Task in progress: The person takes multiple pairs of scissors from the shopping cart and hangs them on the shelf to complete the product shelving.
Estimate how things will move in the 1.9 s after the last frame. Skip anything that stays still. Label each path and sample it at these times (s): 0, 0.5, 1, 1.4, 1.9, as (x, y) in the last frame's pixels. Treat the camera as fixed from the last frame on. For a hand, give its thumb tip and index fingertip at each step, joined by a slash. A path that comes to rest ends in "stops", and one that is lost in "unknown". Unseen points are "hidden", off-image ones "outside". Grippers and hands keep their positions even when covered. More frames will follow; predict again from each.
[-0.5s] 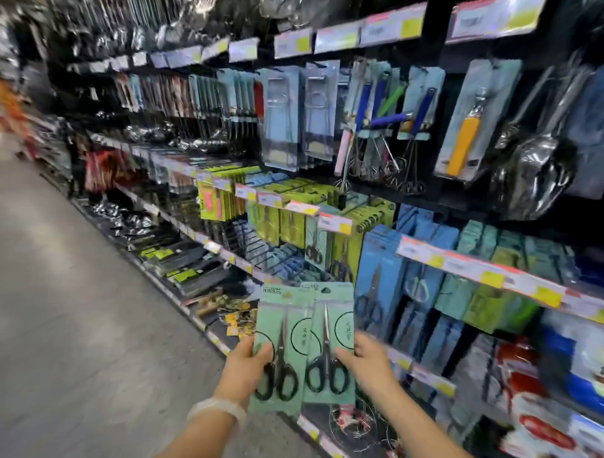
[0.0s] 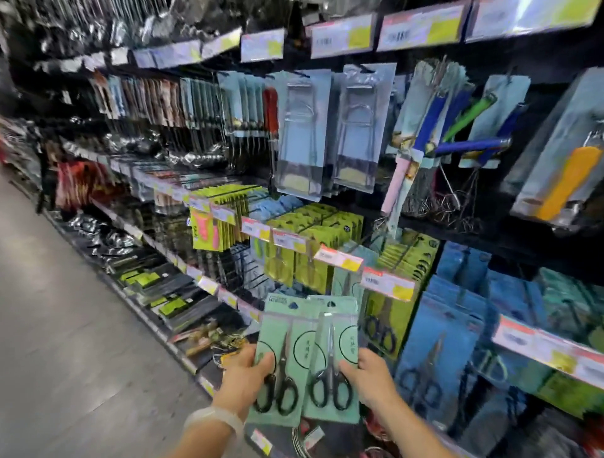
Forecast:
black scissors on mint green card: (283, 360) (285, 308) (287, 307) (292, 311) (319, 315)
black scissors on mint green card: (333, 359) (339, 303) (338, 303) (347, 293) hidden
left hand: (276, 355)/(276, 359) (278, 300)/(279, 303) (280, 301)/(282, 298) (285, 307)/(286, 304) (311, 307)/(311, 303)
right hand: (335, 364)/(342, 366) (343, 309)/(346, 303) (345, 304)/(349, 303) (347, 313)/(351, 323) (327, 321)/(336, 325)

